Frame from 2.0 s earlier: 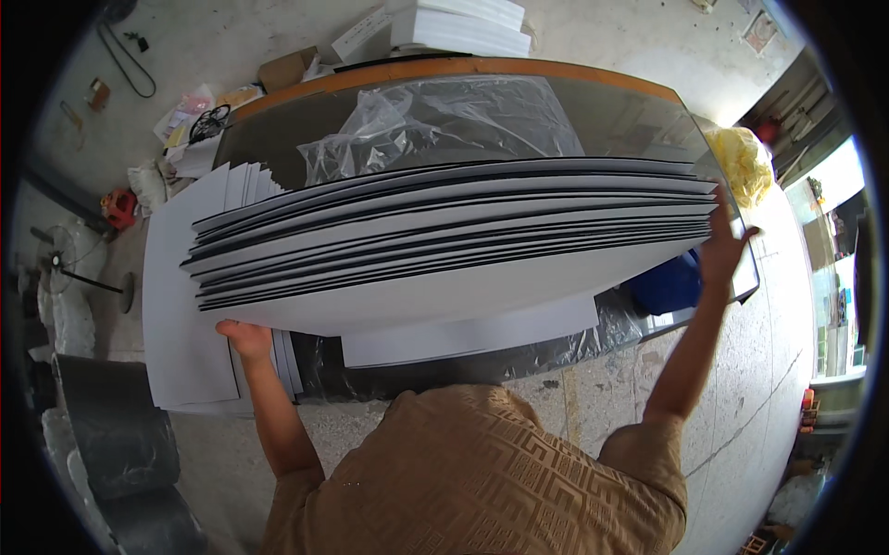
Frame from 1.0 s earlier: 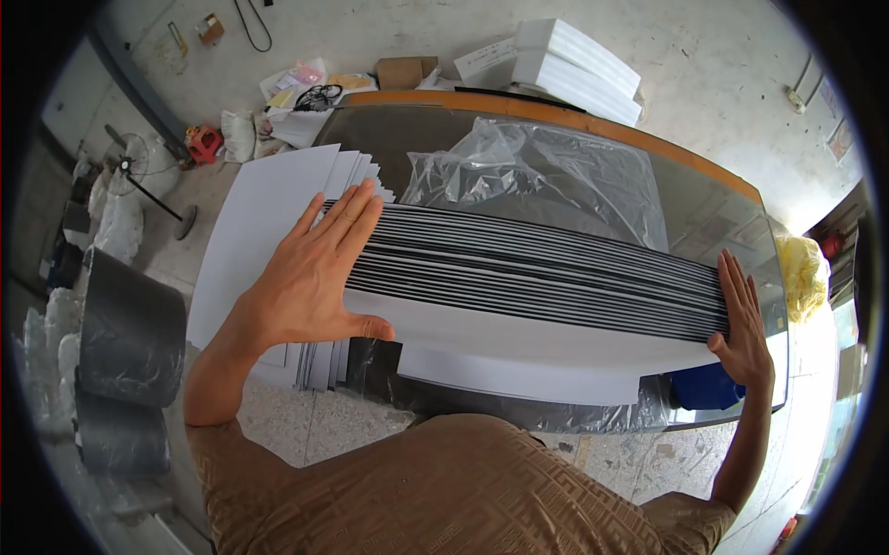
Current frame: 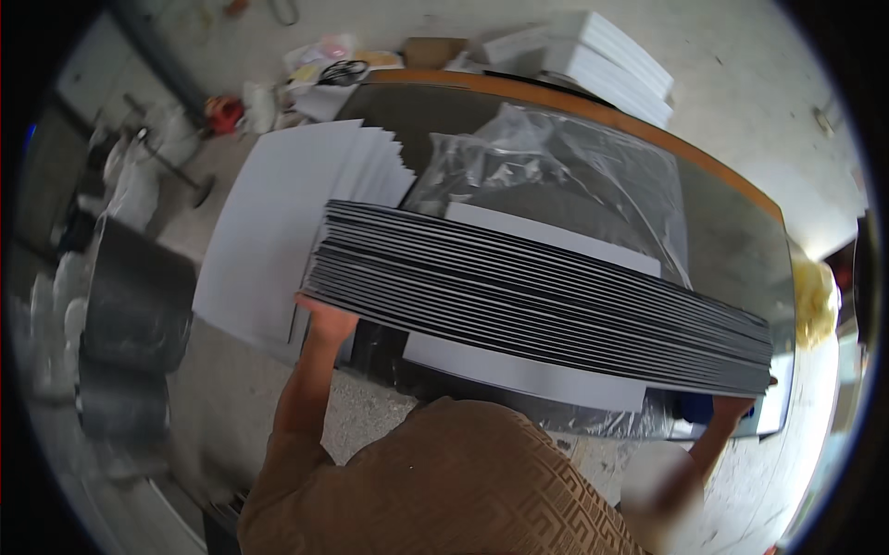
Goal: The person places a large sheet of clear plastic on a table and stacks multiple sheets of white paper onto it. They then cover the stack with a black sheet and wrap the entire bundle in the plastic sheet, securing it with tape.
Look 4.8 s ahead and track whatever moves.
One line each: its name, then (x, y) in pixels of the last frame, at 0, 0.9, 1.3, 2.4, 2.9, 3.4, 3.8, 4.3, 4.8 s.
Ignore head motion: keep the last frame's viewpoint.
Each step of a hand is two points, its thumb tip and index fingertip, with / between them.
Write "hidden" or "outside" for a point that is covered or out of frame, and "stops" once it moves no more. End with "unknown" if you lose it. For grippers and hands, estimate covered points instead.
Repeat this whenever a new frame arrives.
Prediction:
stack of white sheets: (535, 305) (550, 338) (535, 318) (551, 306) (549, 310) (552, 309) (516, 303) stops
stack of white sheets: (275, 222) (275, 222) (275, 222) (275, 222) (275, 222) (275, 222) (275, 222) (275, 222) (272, 263)
left hand: (289, 296)/(341, 259) (300, 287)/(337, 250) (322, 283)/(349, 250) (466, 224)/(446, 242) (393, 234)/(408, 263) (395, 267)/(427, 273) (385, 316)/(400, 316) (307, 315)/(285, 299) (317, 326)/(304, 308)
right hand: (781, 378)/(756, 324) (736, 388)/(727, 358) (730, 371)/(723, 348) (697, 294)/(681, 301) (710, 330)/(674, 339) (677, 341)/(650, 348) (727, 321)/(709, 319) (393, 275)/(385, 246) (362, 156)/(373, 136)

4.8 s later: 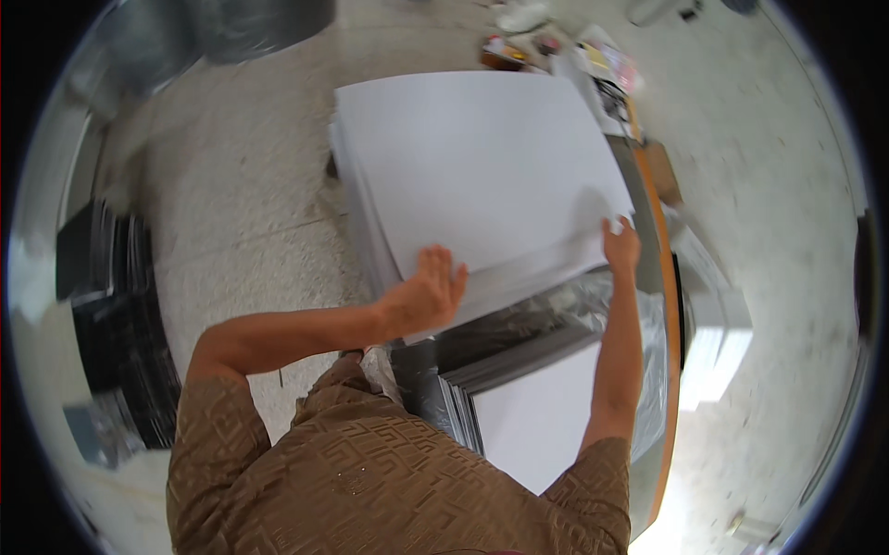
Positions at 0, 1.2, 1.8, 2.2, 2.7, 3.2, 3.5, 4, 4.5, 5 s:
stack of white sheets: (479, 187) (469, 202) (455, 203) (436, 211) (431, 219) (530, 201) (622, 365) (593, 462) (603, 496) (626, 530)
left hand: (440, 289)/(453, 262) (353, 217)/(355, 225) (314, 211)/(325, 215) (261, 217)/(279, 220) (255, 223)/(277, 229) (213, 170)/(245, 150) (433, 200)/(480, 167) (524, 310)/(574, 287) (511, 341)/(569, 328) outside/(765, 483)
right hand: (604, 219)/(622, 217) (620, 174)/(610, 190) (602, 198)/(593, 210) (587, 226)/(583, 244) (574, 230)/(577, 239) (682, 380)/(692, 360) (631, 554)/(647, 533) outside outside outside

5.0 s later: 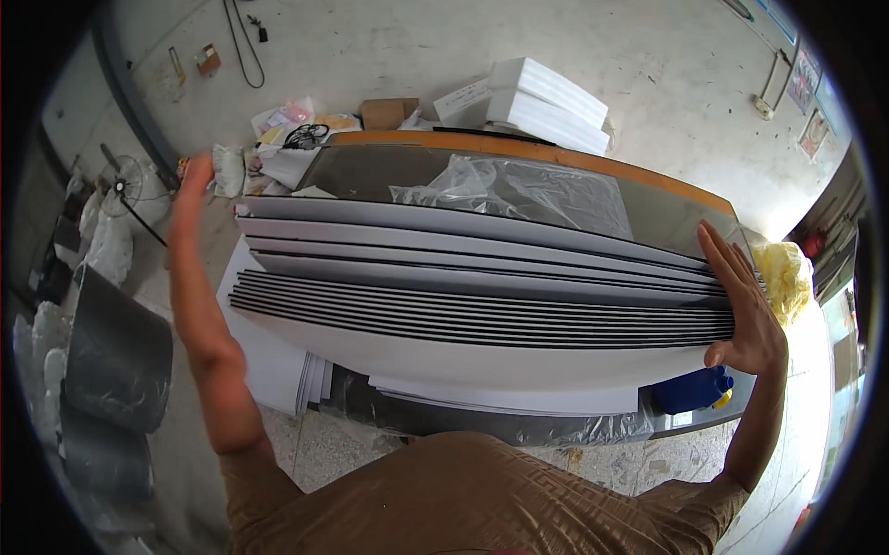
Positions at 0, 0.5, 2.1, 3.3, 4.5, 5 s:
stack of white sheets: (486, 298) (493, 307) (489, 315) (494, 324) (465, 309) (465, 309)
stack of white sheets: (271, 354) (271, 354) (271, 354) (271, 354) (271, 354) (183, 355)
left hand: (252, 385)/(226, 186) (341, 373)/(299, 209) (327, 365)/(335, 321) (406, 287)/(388, 305) (314, 383)/(339, 391) (240, 378)/(262, 374)
right hand: (701, 379)/(709, 232) (740, 347)/(742, 239) (671, 377)/(675, 364) (644, 302)/(637, 313) (712, 339)/(690, 334) (367, 306)/(361, 297)

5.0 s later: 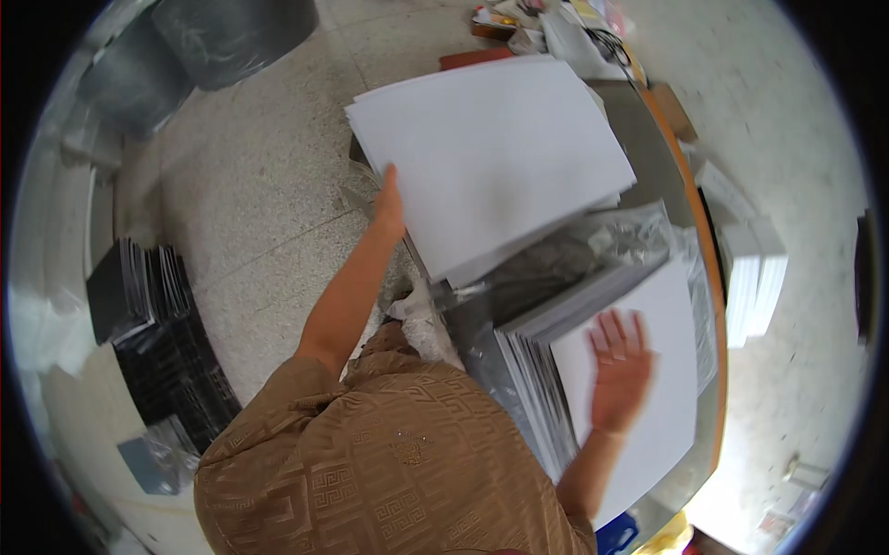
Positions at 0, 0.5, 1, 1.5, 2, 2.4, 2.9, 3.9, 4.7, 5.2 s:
stack of white sheets: (493, 160) (504, 149) (504, 138) (502, 135) (478, 116) (435, 135) (448, 145) (493, 99) (652, 177) (720, 432)
left hand: (396, 166)/(409, 177) (445, 180)/(425, 194) (471, 176)/(423, 179) (456, 147)/(418, 171) (391, 92)/(390, 103) (294, 133)/(303, 141) (325, 153)/(341, 162) (250, 139)/(278, 133) (190, 39)/outside (638, 219)/(667, 176)
right hand: (654, 356)/(634, 316) (520, 242)/(509, 253) (542, 228)/(524, 244) (534, 216)/(510, 219) (528, 208)/(501, 222) (591, 133)/(609, 156) (569, 141)/(573, 159) (689, 138)/(668, 142) unknown

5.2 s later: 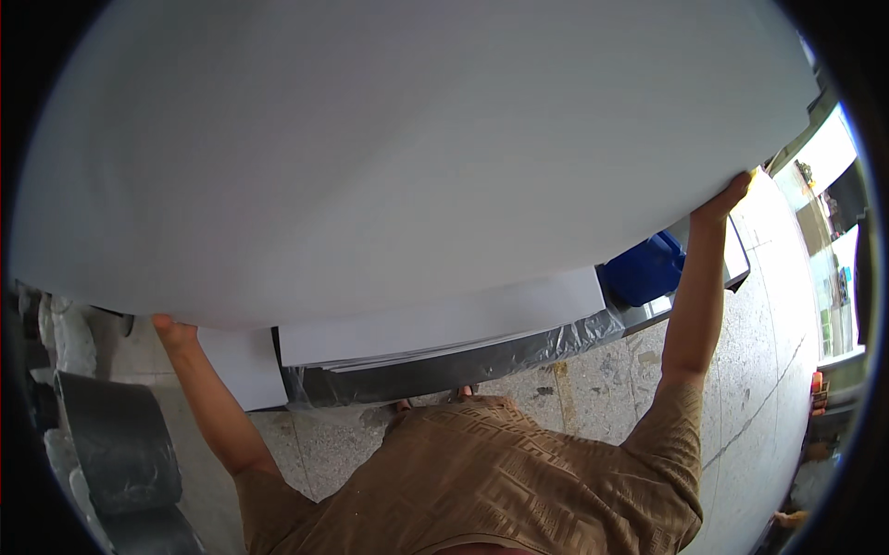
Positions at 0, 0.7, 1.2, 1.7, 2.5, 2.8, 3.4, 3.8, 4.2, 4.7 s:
stack of white sheets: (403, 153) (390, 202) (314, 222) (317, 201) (429, 190) (440, 187) (370, 206) (369, 224) (408, 203) (411, 246)
left hand: (159, 323)/(163, 261) (156, 330)/(164, 263) (112, 283)/(142, 214) (155, 306)/(119, 157) (146, 336)/(155, 279) (136, 314)/(157, 258) (223, 326)/(230, 276) (251, 332)/(241, 287) (215, 204)/(251, 211) (277, 233)/(286, 261)
right hand: (743, 177)/(715, 133) (810, 222)/(789, 128) (701, 139)/(638, 33) (717, 163)/(649, 39) (801, 167)/(750, 84) (727, 164)/(672, 118) (716, 241)/(675, 210) (633, 240)/(637, 223) (669, 144)/(652, 152) (599, 190)/(589, 200)

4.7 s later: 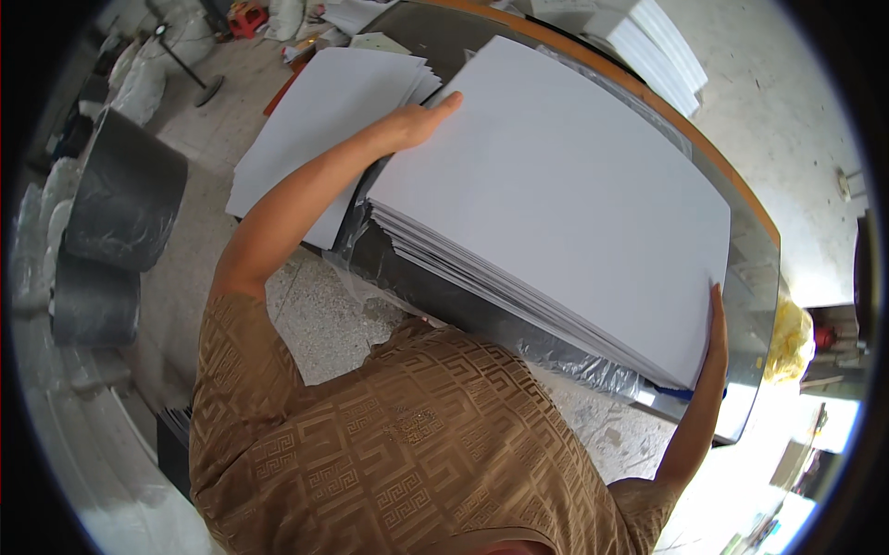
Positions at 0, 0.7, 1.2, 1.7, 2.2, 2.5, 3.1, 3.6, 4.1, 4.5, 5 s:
stack of white sheets: (563, 201) (596, 236) (551, 173) stops
stack of white sheets: (320, 132) (320, 132) (320, 132) (323, 138) (296, 135) (303, 132) (286, 113) (194, 134) (235, 178) (207, 168) (184, 170)
left hand: (459, 98)/(434, 127) (380, 103)/(415, 118) (272, 232)/(286, 236) (284, 192)/(296, 200) (294, 192)/(285, 212) (294, 188)/(286, 209) (266, 143)/(265, 145) (174, 257)/(164, 244) (177, 260)/(176, 256) (183, 251)/(160, 237) (157, 233)/(125, 223)
right hand: (714, 281)/(696, 281) (713, 306)/(679, 284) (658, 385)/(654, 377) (507, 383)/(503, 389) (462, 344)/(468, 348) (463, 347)/(470, 350) (421, 305)/(431, 300) (331, 127)/(382, 94) (387, 106)/(392, 88) (316, 31)/(366, 1) (234, 106)/(268, 78)

